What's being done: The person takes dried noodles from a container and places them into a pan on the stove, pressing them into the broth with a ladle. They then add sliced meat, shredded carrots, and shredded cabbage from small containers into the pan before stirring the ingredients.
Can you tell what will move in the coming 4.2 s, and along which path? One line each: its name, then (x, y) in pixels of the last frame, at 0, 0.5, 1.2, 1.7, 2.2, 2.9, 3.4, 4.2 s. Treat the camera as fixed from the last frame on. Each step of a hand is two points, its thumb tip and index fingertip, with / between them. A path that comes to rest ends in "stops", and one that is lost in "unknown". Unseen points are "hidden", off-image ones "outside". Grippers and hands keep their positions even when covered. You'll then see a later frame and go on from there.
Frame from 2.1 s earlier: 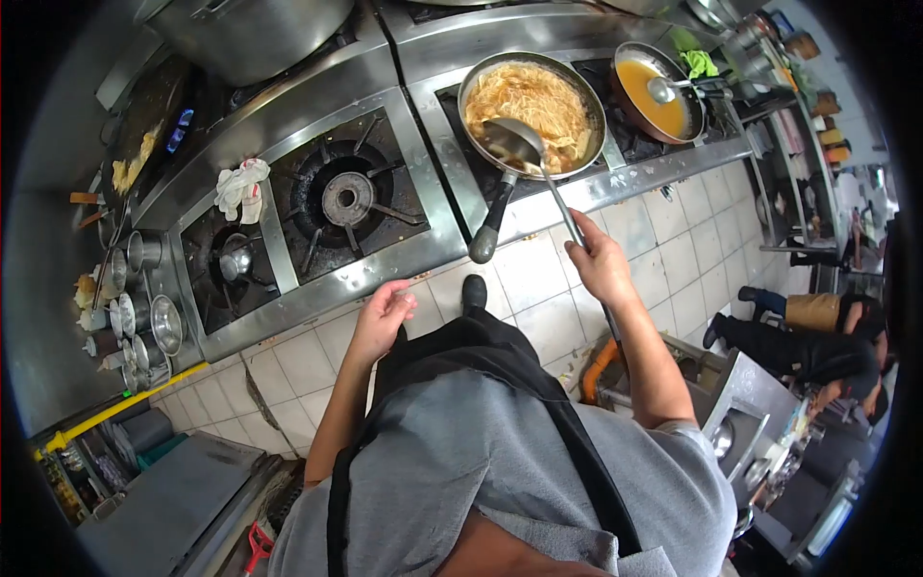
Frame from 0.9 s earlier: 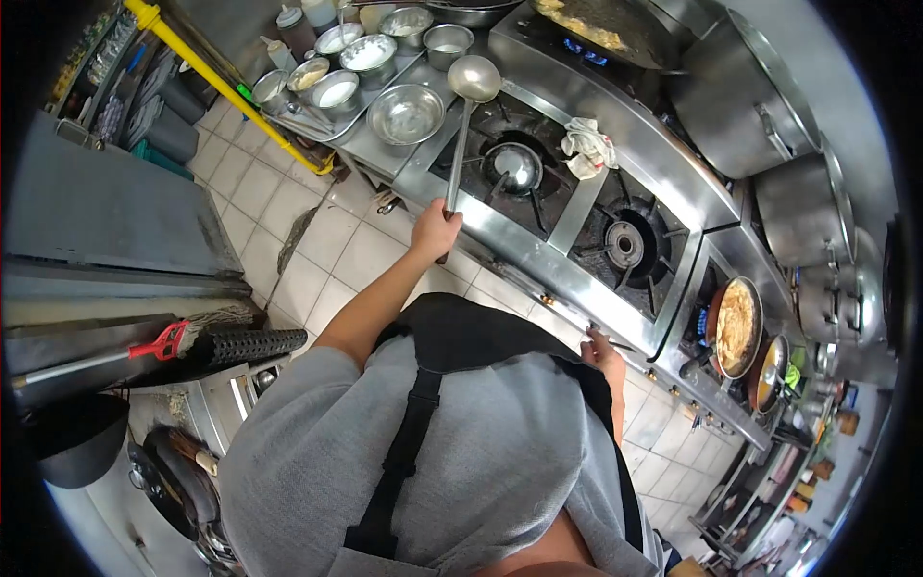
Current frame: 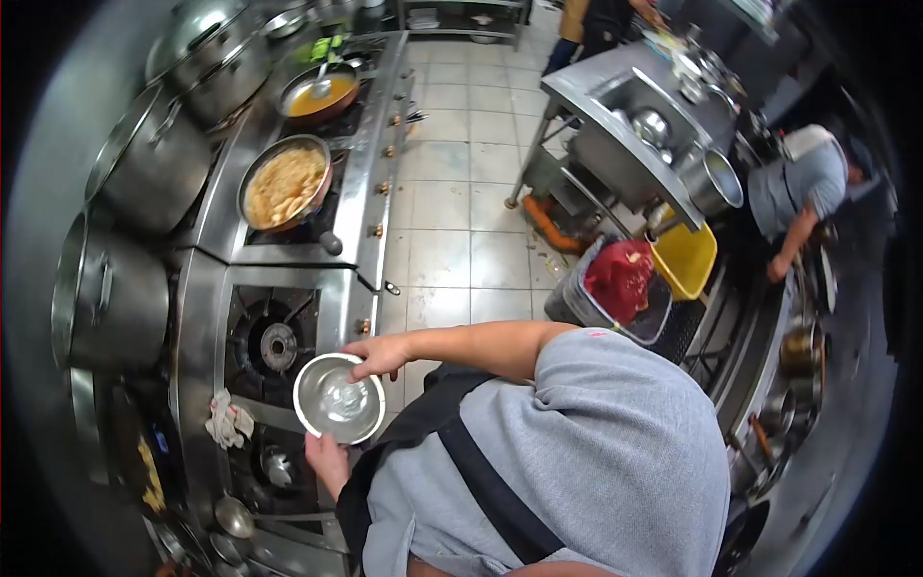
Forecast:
empty steel bowl: (339, 398) (564, 196) (644, 133) stops
left hand: (328, 428)/(322, 415) (369, 385)/(368, 375) (348, 399)/(329, 387) (385, 396)/(378, 389) (414, 411)/(409, 409) (416, 338)/(408, 345) (427, 281)/(418, 285) (405, 286)/(405, 295)
right hand: (352, 379)/(346, 366) (586, 202)/(578, 206) (518, 122)/(540, 115) (492, 297)/(502, 297) (501, 283)/(504, 279) (560, 271)/(560, 275) (563, 251)/(562, 255) (523, 183)/(526, 186)

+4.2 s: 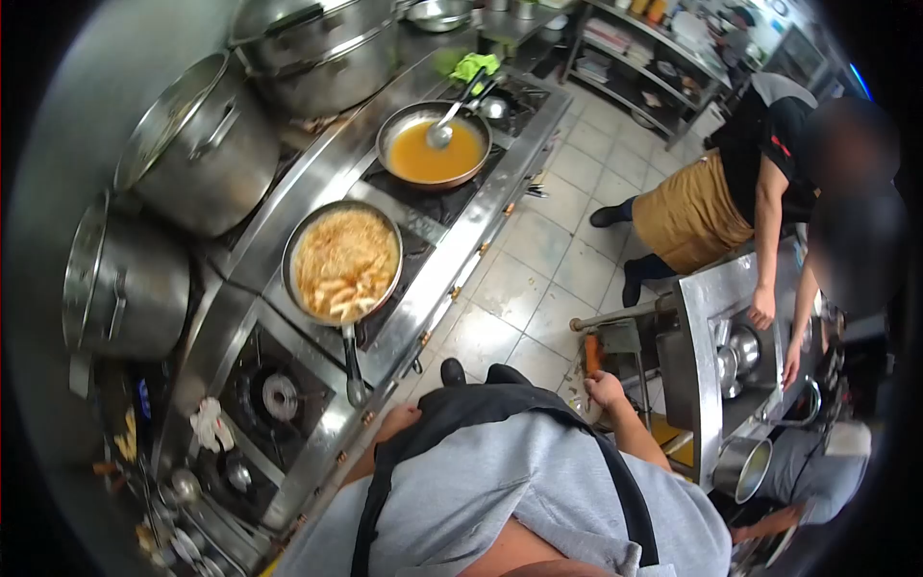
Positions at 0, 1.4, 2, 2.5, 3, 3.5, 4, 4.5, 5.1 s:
steel carrot container: hidden outside outside outside outside (538, 30) (558, 123) (560, 189) (534, 194)
bunch of shredded carrots: hidden hidden outside outside outside (541, 29) (559, 126) (583, 170) (540, 196)
left hand: (420, 412)/(417, 414) (544, 242)/(525, 246) (595, 125)/(589, 130) (555, 74)/(549, 79) (558, 68)/(551, 75) (542, 34)/(525, 36) (573, 143)/(542, 126) (575, 222)/(539, 199) (547, 219)/(513, 200)
right hand: (587, 380)/(588, 381) (668, 240)/(669, 237) (652, 196)/(653, 200) (557, 7)/outside outside (554, 30)/(549, 28) (588, 88)/(591, 95) (578, 153)/(569, 158) (539, 184)/(527, 191)

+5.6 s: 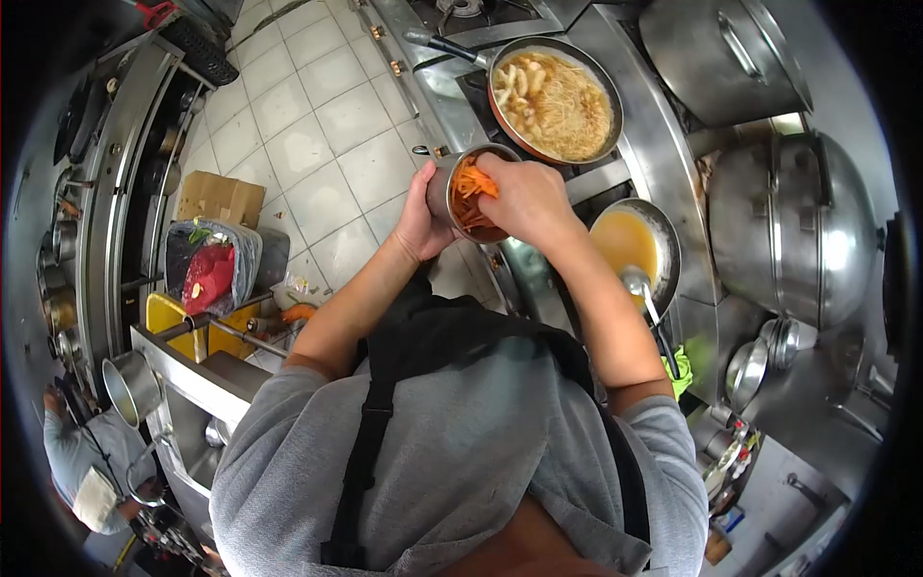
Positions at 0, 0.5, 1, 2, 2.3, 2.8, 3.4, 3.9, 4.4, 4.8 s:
steel carrot container: (473, 193) (494, 127) (513, 100) (454, 110) (460, 117) (497, 102) (460, 126) (542, 226) (636, 398) (648, 395)
bunch of shredded carrots: (475, 183) (521, 120) (611, 72) (575, 91) stops
left hand: (424, 159)/(479, 168) (452, 88)/(501, 108) (463, 64)/(517, 82) (402, 83)/(455, 94) (417, 87)/(467, 102) (449, 70)/(502, 88) (405, 103)/(457, 114) (507, 197)/(563, 211) (628, 352)/(639, 351) (649, 358)/(655, 353)
right hand: (490, 196)/(487, 174) (509, 125)/(514, 107) (600, 64)/(603, 54) (539, 44)/(542, 46) (463, 125)/(472, 125) (524, 71)/(529, 71) (589, 88)/(592, 83) (658, 272)/(661, 260) (623, 442)/(640, 432) (634, 438)/(651, 438)

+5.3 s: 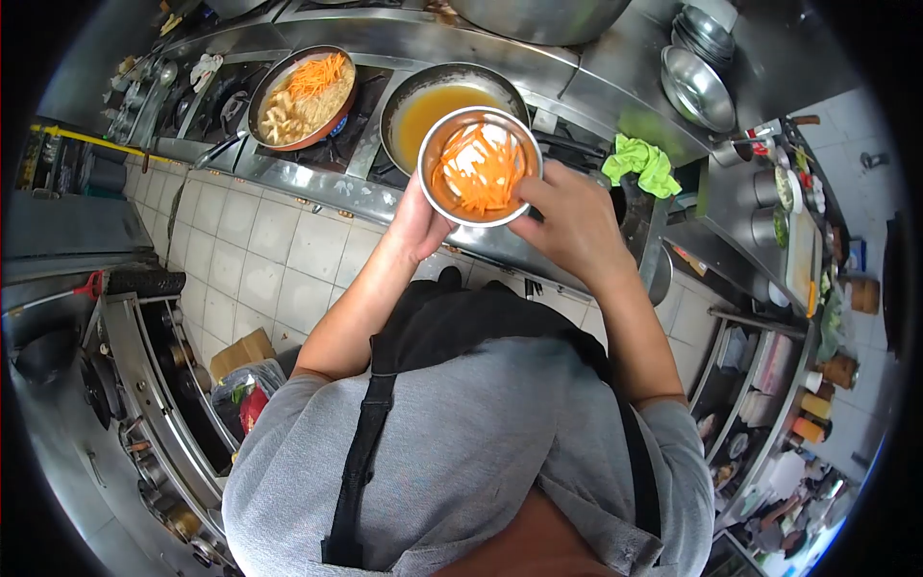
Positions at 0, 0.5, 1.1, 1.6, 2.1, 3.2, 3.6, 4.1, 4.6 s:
steel carrot container: (479, 166) (380, 178) (274, 67) (287, 63) (282, 44) (514, 96) (718, 213) (743, 191) (743, 191)
left hand: (435, 148)/(475, 145) (307, 164)/(361, 140) (220, 64)/(239, 50) (256, 52)/(249, 44) (243, 37)/(245, 25) (368, 128)/(422, 123) (457, 138)/(475, 136) (542, 162)/(543, 162) (623, 205)/(614, 202)
right hand: (520, 222)/(526, 198) (354, 164)/(352, 143) (260, 71)/(255, 59) (300, 75)/(299, 70) (268, 62)/(268, 56) (551, 159)/(574, 144) (718, 231)/(723, 239) (770, 223)/(774, 224) (782, 200)/(782, 211)

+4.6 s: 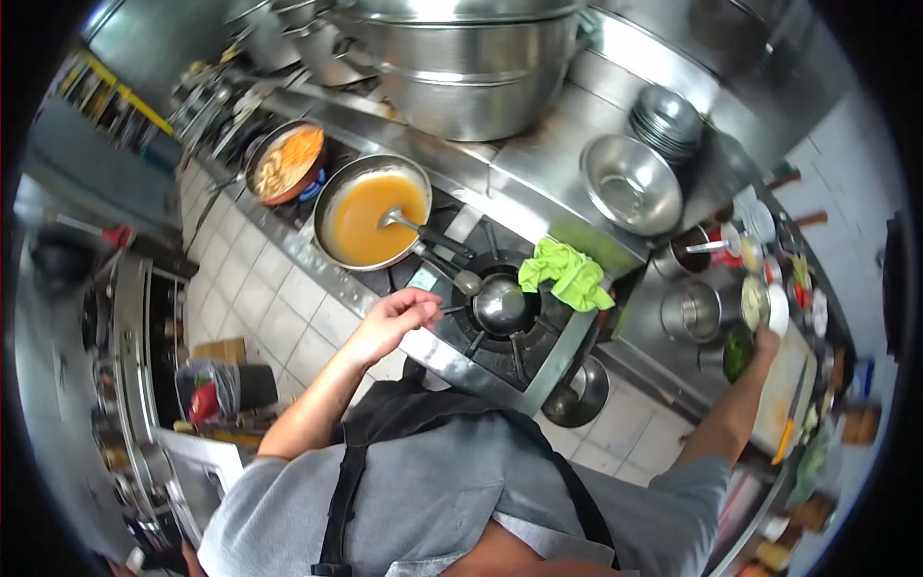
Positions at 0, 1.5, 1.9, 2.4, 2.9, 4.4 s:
steel cabbage container: (747, 303) (256, 271) (225, 258) (227, 261) hidden (234, 220)
bunch of shredded cabbage: (753, 301) (236, 273) (192, 258) (196, 257) (199, 251) (185, 202)
left hand: (431, 306)/(440, 303) (212, 271)/(236, 250) (186, 270)/(210, 249) (190, 268)/(214, 250) unknown
right hand: (760, 322)/(761, 335) (232, 244)/(236, 231) (193, 271)/(193, 238) (197, 267)/(200, 240) (201, 260)/(205, 239) (184, 205)/(189, 197)

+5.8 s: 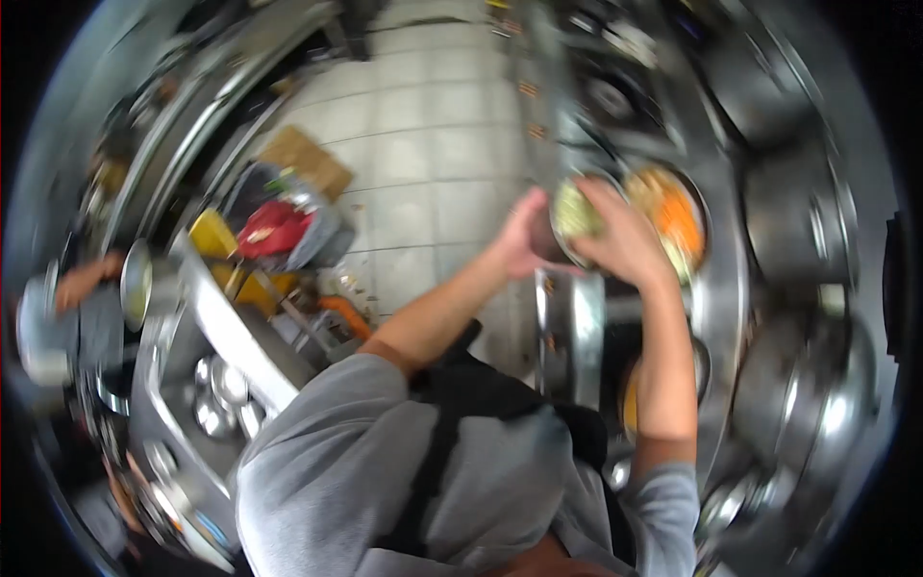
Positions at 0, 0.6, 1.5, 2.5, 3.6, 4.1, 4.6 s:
steel cabbage container: (574, 221) (458, 214) (556, 197) (546, 209) (659, 553) (659, 562) (662, 569)
left hand: (538, 186)/(582, 202) (394, 200)/(451, 188) (506, 171)/(558, 181) (506, 181)/(547, 192) (669, 525)/(668, 507) (631, 513)/(627, 504) (516, 433)/(518, 415)
right hand: (577, 240)/(581, 182) (442, 232)/(425, 206) (615, 198)/(611, 181) (677, 265)/(671, 264) (655, 574)/(660, 563) (651, 574)/(642, 570) (612, 575)/(608, 574)

